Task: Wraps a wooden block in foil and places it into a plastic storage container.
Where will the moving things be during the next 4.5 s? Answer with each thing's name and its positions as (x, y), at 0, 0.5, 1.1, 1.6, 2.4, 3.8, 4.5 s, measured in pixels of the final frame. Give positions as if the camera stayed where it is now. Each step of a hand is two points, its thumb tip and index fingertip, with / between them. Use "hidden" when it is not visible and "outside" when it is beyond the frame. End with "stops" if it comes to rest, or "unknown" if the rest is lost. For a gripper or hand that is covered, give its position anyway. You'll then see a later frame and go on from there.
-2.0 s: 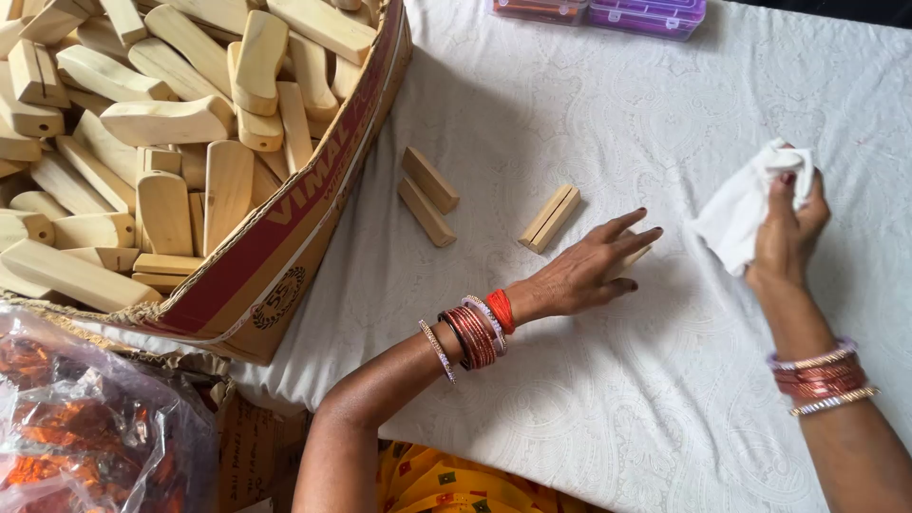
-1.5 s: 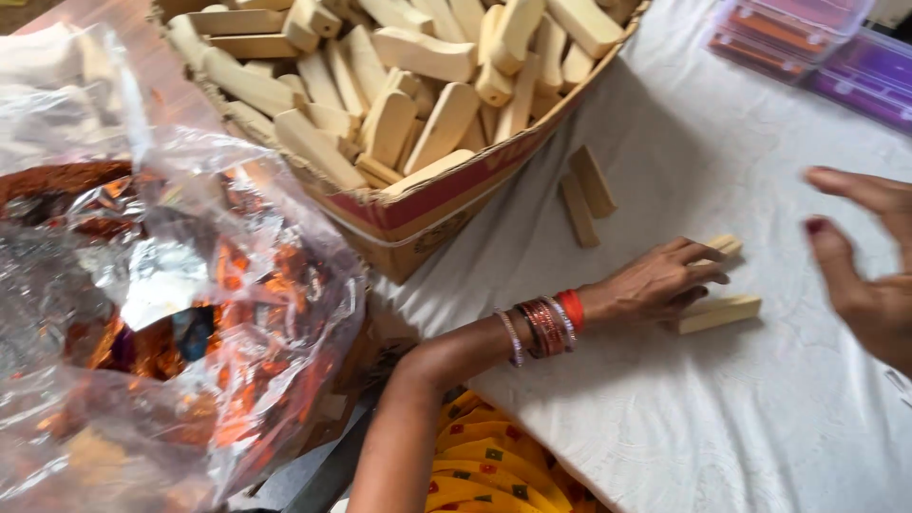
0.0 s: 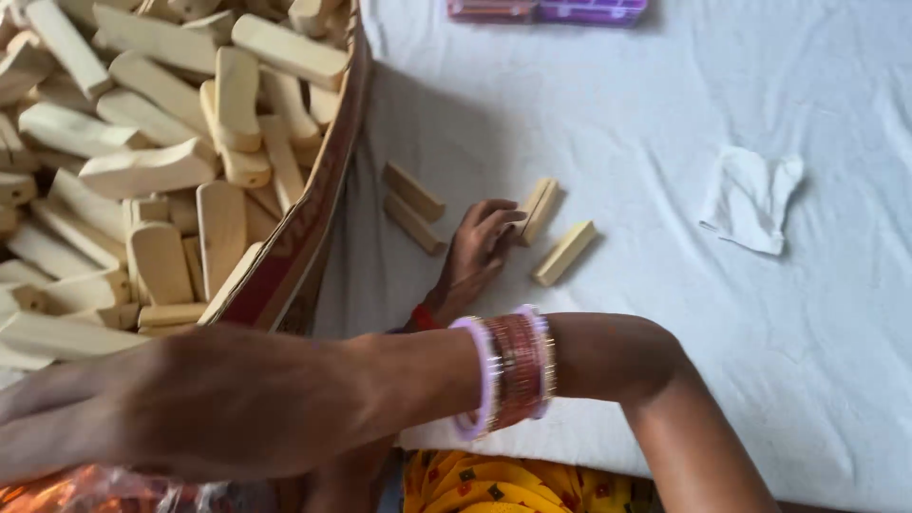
orange and silver foil sheet: hidden (591, 186) (531, 137) (651, 106) (633, 136) (609, 189) (613, 149)
plain wooden block: (564, 252) (564, 252) (564, 252) (664, 242) (783, 278) stops
left hand: (512, 236)/(522, 216) (509, 169)/(537, 157) (502, 113)/(500, 76) (637, 116)/(659, 74) (603, 82)/(611, 51) (655, 187)/(659, 181) (648, 202)/(672, 187)
right hand: (120, 421)/(13, 467) (682, 208)/(658, 186) (605, 263)/(609, 190) (658, 267)/(652, 233) (674, 175)/(671, 174) (685, 192)/(676, 168) (690, 218)/(692, 204)

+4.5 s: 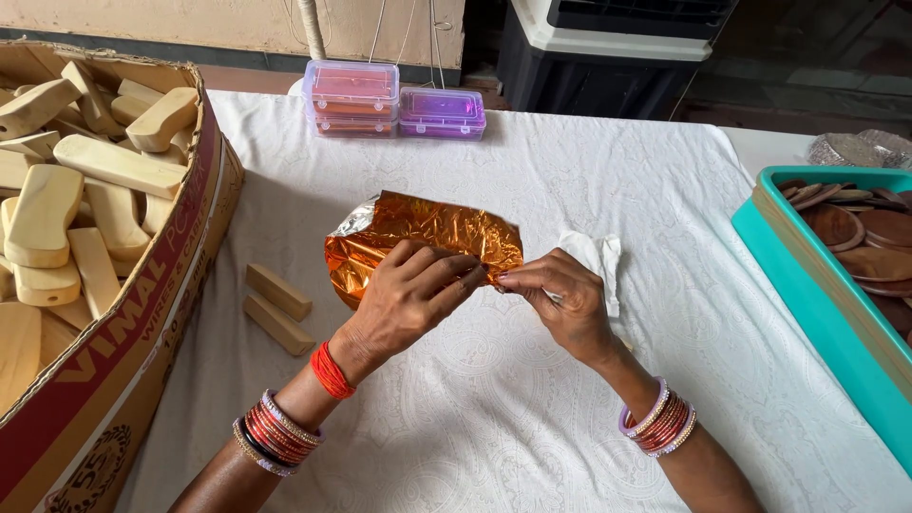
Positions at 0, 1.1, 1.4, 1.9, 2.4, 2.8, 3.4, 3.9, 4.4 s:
orange and silver foil sheet: (425, 242) (463, 303) (457, 322) (460, 298) (448, 279) (443, 283) (446, 280) (432, 289) (474, 303)
left hand: (466, 285)/(480, 270) (472, 297)/(484, 289) (476, 303)/(483, 299) (486, 331)/(492, 317) (483, 328)/(487, 312) (475, 330)/(493, 316) (476, 341)/(491, 326) (475, 342)/(474, 335) (465, 280)/(462, 267)
right hand: (509, 290)/(503, 279) (514, 295)/(504, 289) (511, 301)/(502, 295) (509, 337)/(501, 313) (510, 323)/(516, 318) (514, 332)/(511, 332) (512, 332)/(520, 332) (508, 348)/(517, 344) (534, 292)/(547, 243)

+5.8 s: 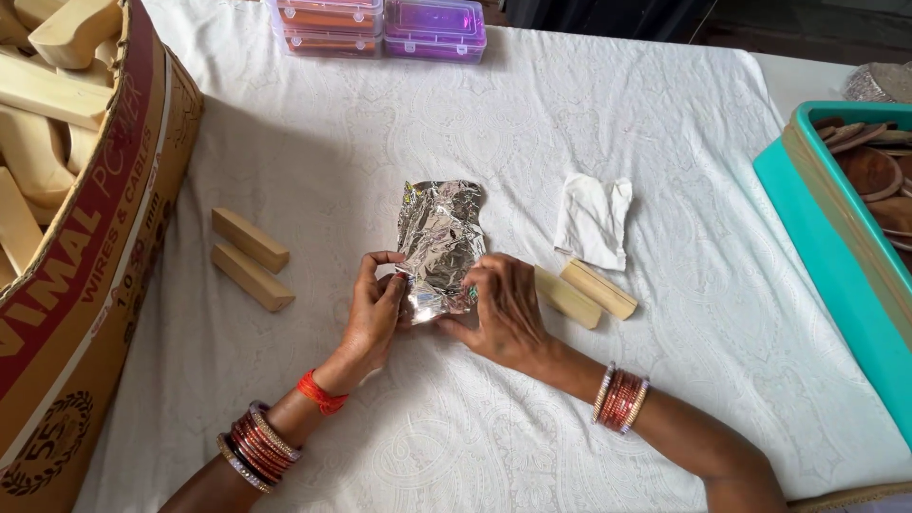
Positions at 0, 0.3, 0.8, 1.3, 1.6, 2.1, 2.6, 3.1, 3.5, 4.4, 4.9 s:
orange and silver foil sheet: (440, 249) (434, 260) (442, 283) (448, 271) (448, 271) (448, 271) (449, 277) (442, 269) (433, 268) (447, 274) (451, 272)
left hand: (397, 275)/(398, 260) (390, 282)/(399, 273) (438, 242)/(451, 222) (405, 182)/(412, 150) (394, 190)/(377, 194) (393, 209)/(387, 204) (387, 200)/(387, 194) (417, 196)/(410, 186) (424, 201)/(412, 179) (439, 218)/(435, 200) (444, 218)/(437, 198)
right hand: (443, 326)/(473, 278) (510, 287)/(474, 265) (487, 300)/(457, 280) (454, 353)/(428, 312) (460, 319)/(440, 292) (427, 253)/(430, 200) (433, 250)/(433, 200) (442, 194)/(437, 194) (440, 210)/(433, 196) (456, 224)/(460, 214) (464, 225)/(462, 218)

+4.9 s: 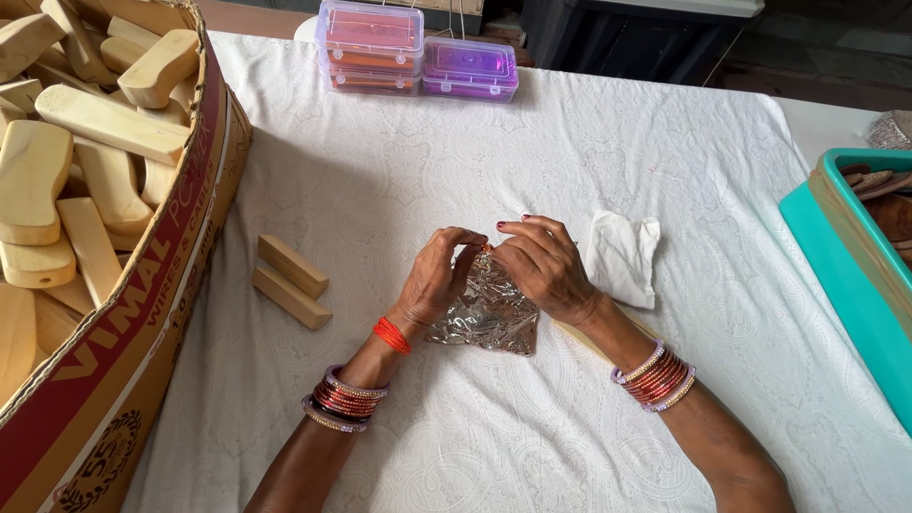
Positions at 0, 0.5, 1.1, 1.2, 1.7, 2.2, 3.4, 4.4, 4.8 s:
orange and silver foil sheet: (487, 306) (498, 304) (497, 296) (499, 296) (513, 322) (496, 322) (490, 316) (483, 330) (481, 337)
left hand: (476, 250)/(472, 231) (489, 258)/(482, 237) (499, 267)/(489, 251) (504, 269)/(490, 254) (515, 271)/(494, 248) (521, 278)/(519, 266) (515, 278)/(505, 254) (518, 283)/(506, 258) (527, 289)/(514, 262)
right hand: (496, 258)/(496, 252) (508, 257)/(510, 246) (514, 274)/(521, 265) (518, 277)/(527, 268) (530, 285)/(541, 278) (531, 288)/(539, 272) (540, 290)/(540, 279) (540, 295)/(542, 281) (540, 293)/(547, 285)

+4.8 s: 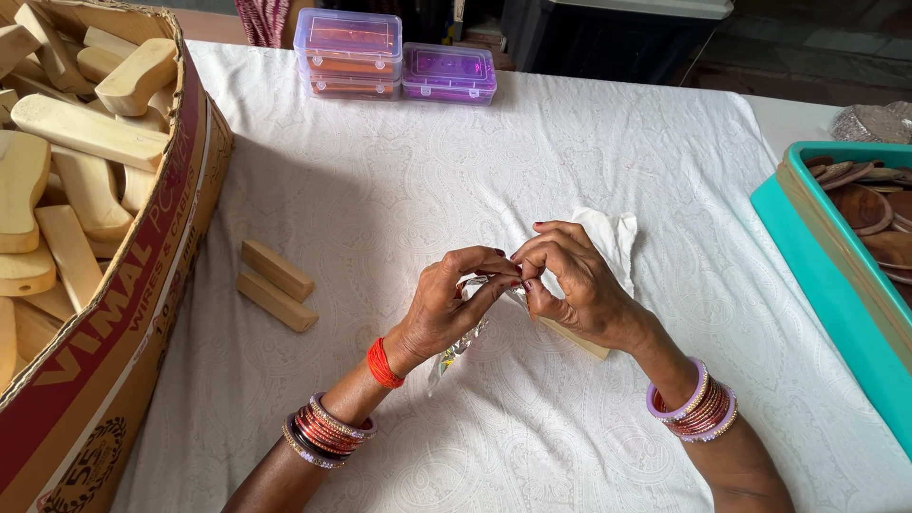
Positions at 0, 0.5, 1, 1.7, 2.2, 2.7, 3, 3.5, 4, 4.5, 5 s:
orange and silver foil sheet: (465, 328) (463, 319) (498, 267) (438, 257) (505, 307) (504, 317) (500, 318) (488, 322) (482, 297) (492, 304) (490, 310)
left hand: (510, 282)/(495, 255) (498, 278)/(492, 263) (492, 280)/(494, 258) (488, 282)/(487, 275) (508, 288)/(509, 278) (504, 287)/(508, 279) (505, 290)/(508, 284) (508, 299)/(511, 291) (482, 274)/(488, 273) (492, 282)/(497, 282) (499, 291)/(505, 284)
right hand: (521, 285)/(528, 277) (545, 282)/(548, 258) (519, 281)/(518, 273) (530, 274)/(532, 269) (524, 278)/(527, 270) (520, 287)/(520, 280) (520, 287)/(523, 279) (518, 298)/(526, 289) (528, 294)/(531, 283) (512, 286)/(518, 276) (516, 284)/(519, 281)

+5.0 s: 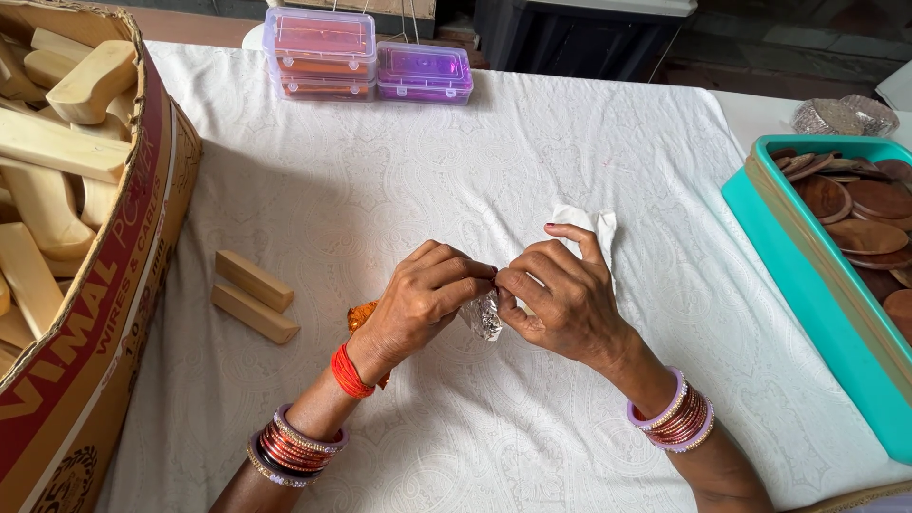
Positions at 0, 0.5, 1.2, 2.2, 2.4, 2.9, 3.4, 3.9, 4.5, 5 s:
orange and silver foil sheet: (473, 312) (475, 317) (475, 318) (472, 320) (478, 317) (476, 324) (477, 327) (472, 343) (476, 334) (481, 357)
left hand: (482, 293)/(488, 285) (484, 302)/(492, 297) (486, 300)/(488, 294) (472, 276)/(482, 276) (475, 272)/(481, 271) (486, 279)/(495, 271) (489, 286)/(499, 281) (497, 310)/(506, 310) (487, 300)/(502, 288) (491, 280)/(491, 276)
right hand: (499, 286)/(502, 283) (501, 295)/(504, 289) (497, 294)/(504, 287) (539, 266)/(544, 264) (555, 265)/(557, 259) (504, 286)/(499, 266) (506, 294)/(507, 282) (508, 311)/(508, 306) (515, 308)/(515, 304) (507, 285)/(500, 274)

